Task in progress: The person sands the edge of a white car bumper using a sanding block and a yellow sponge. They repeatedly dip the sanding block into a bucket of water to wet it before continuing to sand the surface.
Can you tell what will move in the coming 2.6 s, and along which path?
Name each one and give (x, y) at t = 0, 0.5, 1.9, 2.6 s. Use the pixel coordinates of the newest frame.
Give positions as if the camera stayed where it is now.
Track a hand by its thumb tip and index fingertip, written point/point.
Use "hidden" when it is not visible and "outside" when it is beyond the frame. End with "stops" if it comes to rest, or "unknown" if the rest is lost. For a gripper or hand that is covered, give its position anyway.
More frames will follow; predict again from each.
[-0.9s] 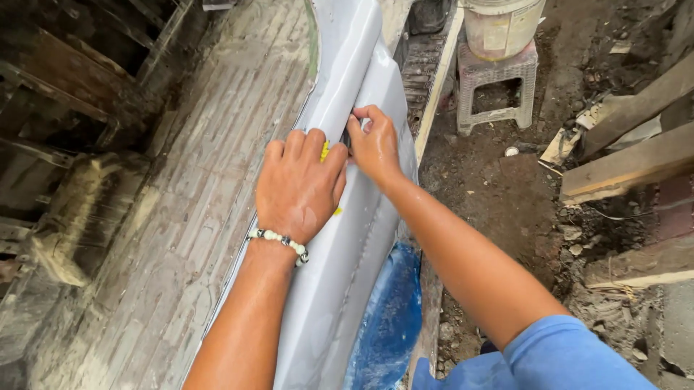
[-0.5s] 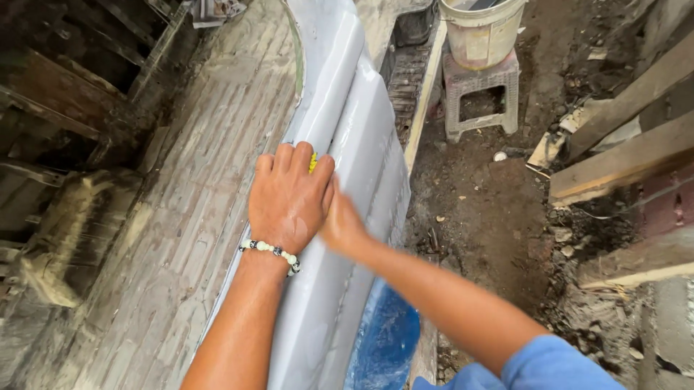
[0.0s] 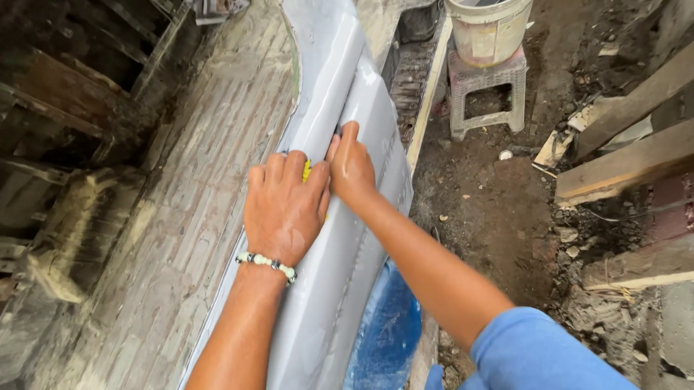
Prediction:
yellow sponge: (307, 171) (310, 165) (305, 256) (267, 303)
left hand: (327, 182)/(321, 179) (319, 181)/(319, 173) (304, 266)/(331, 220) (275, 316)/(291, 279)
right hand: (326, 161)/(337, 149) (311, 217)/(320, 191) (323, 200)/(328, 191) (298, 236)/(306, 215)

